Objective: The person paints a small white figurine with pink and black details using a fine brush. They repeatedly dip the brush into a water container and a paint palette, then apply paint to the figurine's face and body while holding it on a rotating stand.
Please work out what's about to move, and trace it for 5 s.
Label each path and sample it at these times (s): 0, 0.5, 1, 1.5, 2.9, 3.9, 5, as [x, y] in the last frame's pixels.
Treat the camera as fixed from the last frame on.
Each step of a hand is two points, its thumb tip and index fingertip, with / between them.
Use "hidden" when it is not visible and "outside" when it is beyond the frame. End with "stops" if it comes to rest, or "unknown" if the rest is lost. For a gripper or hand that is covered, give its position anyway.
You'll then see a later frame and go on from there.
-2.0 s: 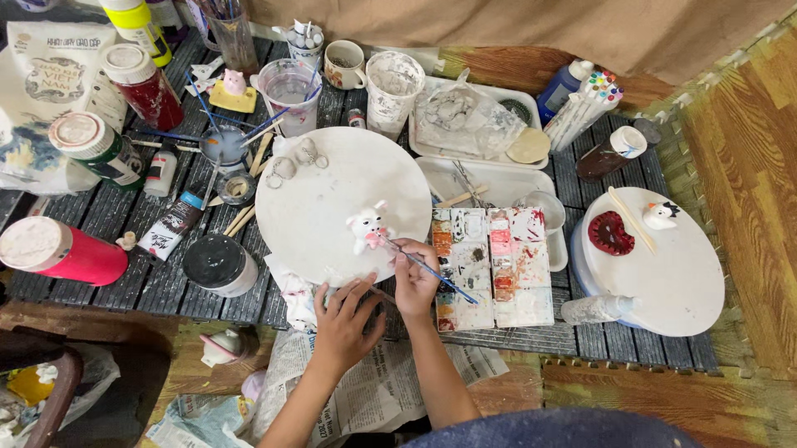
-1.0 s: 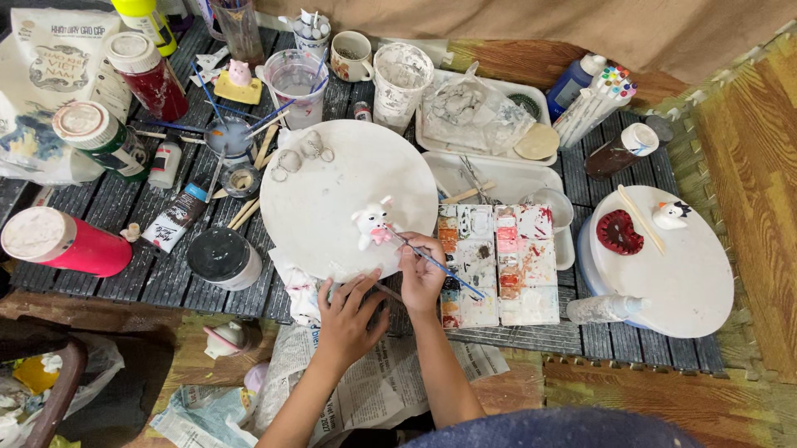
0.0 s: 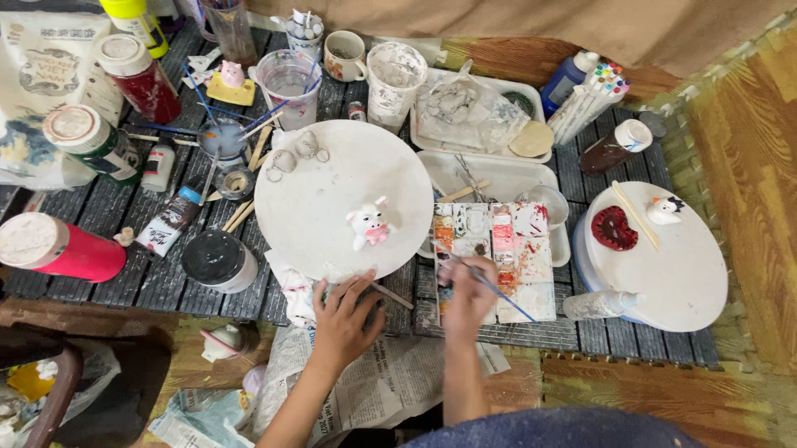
blue-handled fine paintbrush: [483, 280] [579, 320] [443, 228] [440, 226] [443, 228] [444, 239] [444, 239]
right hand: [459, 264]/[461, 263] [549, 294]/[546, 296] [416, 227]/[418, 226] [414, 224]/[414, 223] [417, 223]/[420, 223] [415, 234]/[420, 230] [417, 234]/[420, 230]

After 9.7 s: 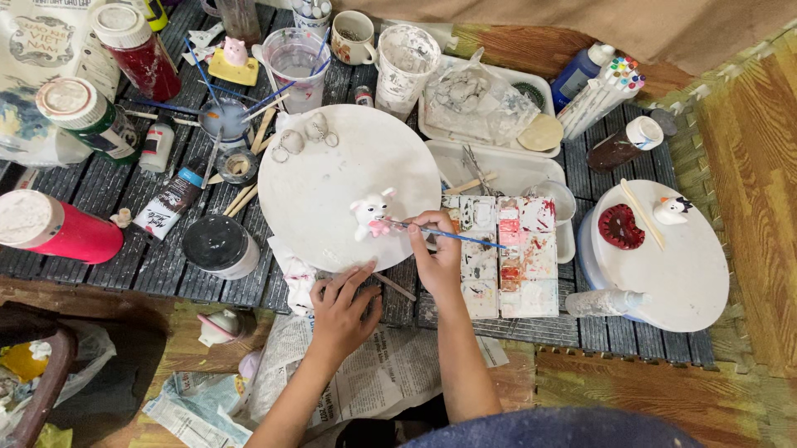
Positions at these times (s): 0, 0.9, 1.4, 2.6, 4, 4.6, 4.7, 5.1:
blue-handled fine paintbrush: [447, 234] [450, 238] [459, 233] [451, 231] [454, 255] [458, 284] [459, 283] [443, 252]
left hand: [376, 299]/[374, 292] [375, 298]/[373, 292] [374, 298]/[372, 294] [374, 298]/[372, 294] [367, 297]/[365, 291] [353, 306]/[350, 288] [353, 305]/[348, 281] [363, 305]/[359, 283]
right hand: [412, 226]/[417, 224] [420, 230]/[424, 226] [429, 224]/[432, 223] [423, 222]/[427, 221] [429, 246]/[430, 243] [439, 273]/[438, 266] [437, 269]/[436, 263] [415, 242]/[415, 239]

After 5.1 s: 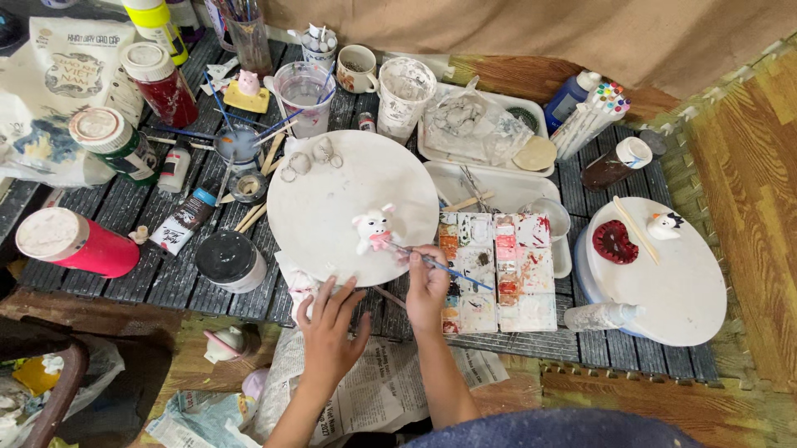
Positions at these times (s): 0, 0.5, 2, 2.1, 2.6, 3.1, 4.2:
blue-handled fine paintbrush: [441, 265] [443, 261] [443, 269] [445, 268] [442, 277] [428, 269] [454, 286]
white figurine with pink details: [374, 230] [376, 230] [349, 230] [348, 229] [349, 229] [362, 232] [371, 229]
left hand: [364, 317]/[360, 294] [366, 315]/[365, 305] [344, 311]/[327, 275] [343, 310]/[327, 272] [343, 309]/[327, 272] [365, 316]/[360, 280] [379, 321]/[374, 283]
right hand: [414, 255]/[414, 252] [419, 249]/[418, 248] [419, 262]/[421, 258] [421, 262]/[422, 258] [411, 270]/[417, 265] [395, 257]/[405, 254] [434, 272]/[436, 273]

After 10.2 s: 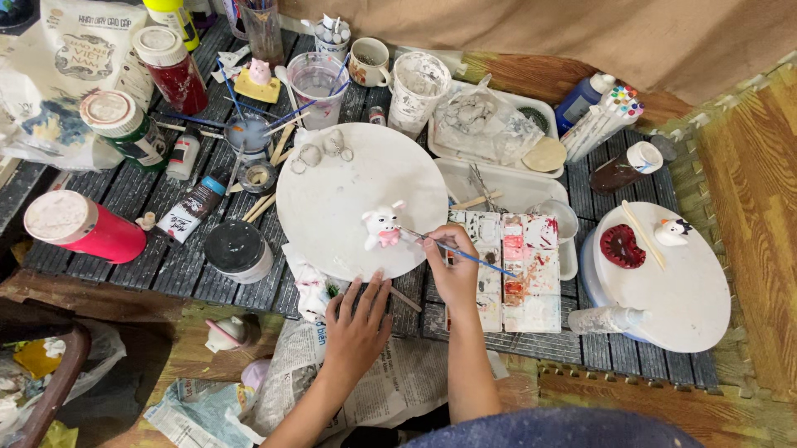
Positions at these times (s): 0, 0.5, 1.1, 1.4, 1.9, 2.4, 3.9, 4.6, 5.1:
blue-handled fine paintbrush: [461, 254] [456, 255] [496, 300] [514, 325] [515, 332] [520, 331] [516, 337] [491, 322] [501, 325]
white figurine with pink details: [382, 227] [382, 227] [371, 228] [348, 225] [357, 230] [381, 227] [381, 227] [381, 227] [396, 217]
left hand: [387, 316]/[385, 283] [387, 316]/[384, 283] [370, 318]/[352, 277] [358, 318]/[337, 273] [377, 336]/[374, 294] [344, 329]/[349, 313] [314, 294]/[305, 274] [326, 316]/[317, 287] [375, 323]/[370, 286]
right hand: [427, 240]/[433, 237] [421, 241]/[428, 239] [469, 270]/[476, 268] [490, 300]/[496, 296] [501, 314]/[506, 305] [500, 317]/[499, 313] [520, 338]/[510, 327] [504, 324]/[495, 317] [509, 323]/[498, 327]

